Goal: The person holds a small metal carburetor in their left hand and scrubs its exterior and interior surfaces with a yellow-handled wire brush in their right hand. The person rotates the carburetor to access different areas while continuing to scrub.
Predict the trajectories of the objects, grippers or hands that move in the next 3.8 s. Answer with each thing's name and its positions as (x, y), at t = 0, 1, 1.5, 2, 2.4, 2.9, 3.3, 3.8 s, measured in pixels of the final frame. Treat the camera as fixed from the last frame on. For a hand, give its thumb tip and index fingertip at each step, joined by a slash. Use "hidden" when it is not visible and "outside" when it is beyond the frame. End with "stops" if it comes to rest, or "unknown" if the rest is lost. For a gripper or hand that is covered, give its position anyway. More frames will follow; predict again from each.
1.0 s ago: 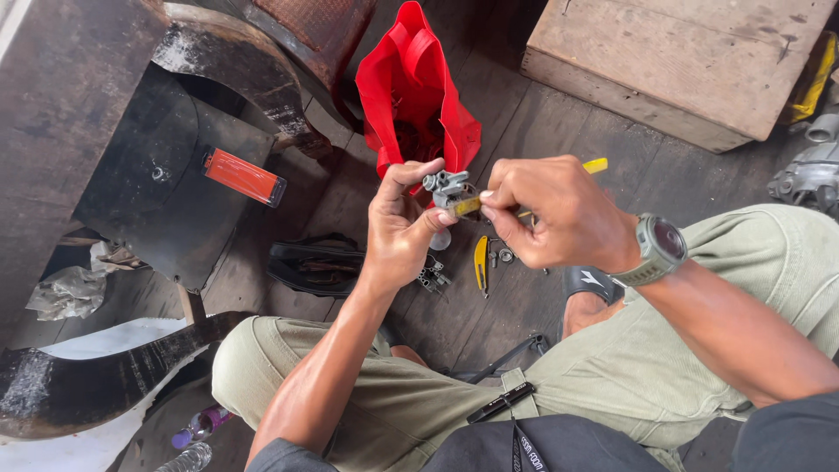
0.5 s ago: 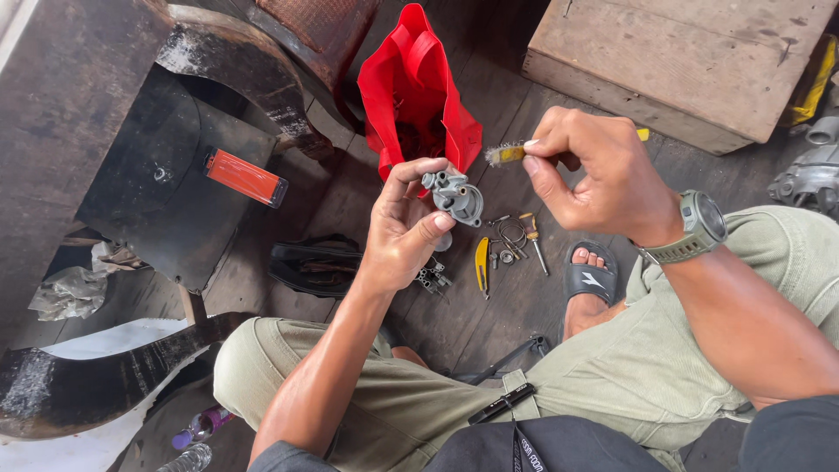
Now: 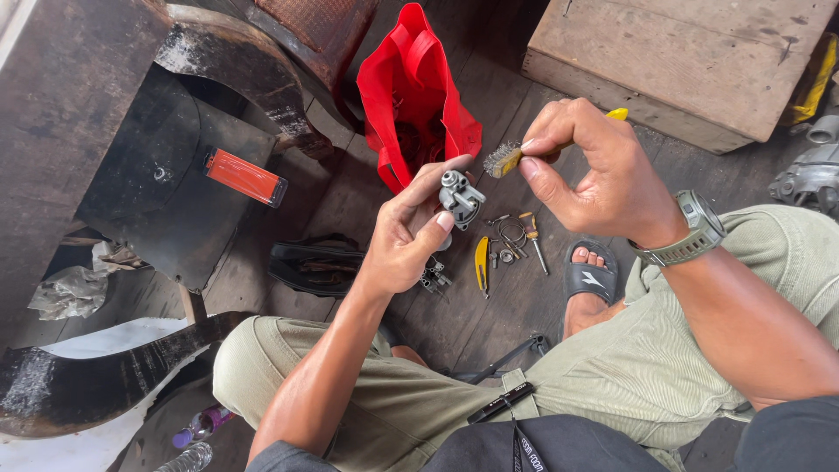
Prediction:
small metal carburetor: (459, 198) (460, 187) (455, 178) (455, 177) (454, 184) (454, 187) (453, 182) (449, 188)
yellow-handled wire brush: (557, 139) (542, 155) (538, 159) (540, 158) (560, 134) (524, 168) (514, 188) (524, 164)
left hand: (453, 215)/(462, 159) (470, 213)/(461, 162) (451, 199)/(449, 150) (450, 200)/(449, 154) (453, 203)/(439, 148) (466, 210)/(443, 150) (459, 201)/(441, 141) (460, 209)/(431, 148)
right hand: (521, 158)/(533, 153) (501, 176)/(511, 173) (491, 174)/(508, 193) (490, 183)/(507, 200) (515, 147)/(528, 150) (501, 166)/(506, 160) (494, 181)/(494, 172) (498, 180)/(500, 184)

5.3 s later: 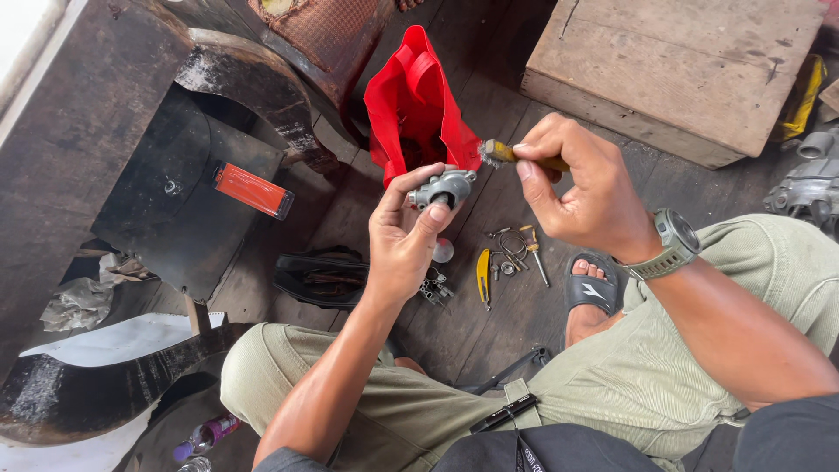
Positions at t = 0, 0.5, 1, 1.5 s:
yellow-handled wire brush: (540, 160) (533, 174) (528, 179) (519, 190)
left hand: (446, 206)/(438, 165) (462, 209)/(445, 177) (464, 209)/(445, 181) (468, 213)/(450, 185)
right hand: (519, 160)/(522, 161) (499, 185)/(503, 192) (496, 186)/(501, 191) (489, 190)/(495, 197)

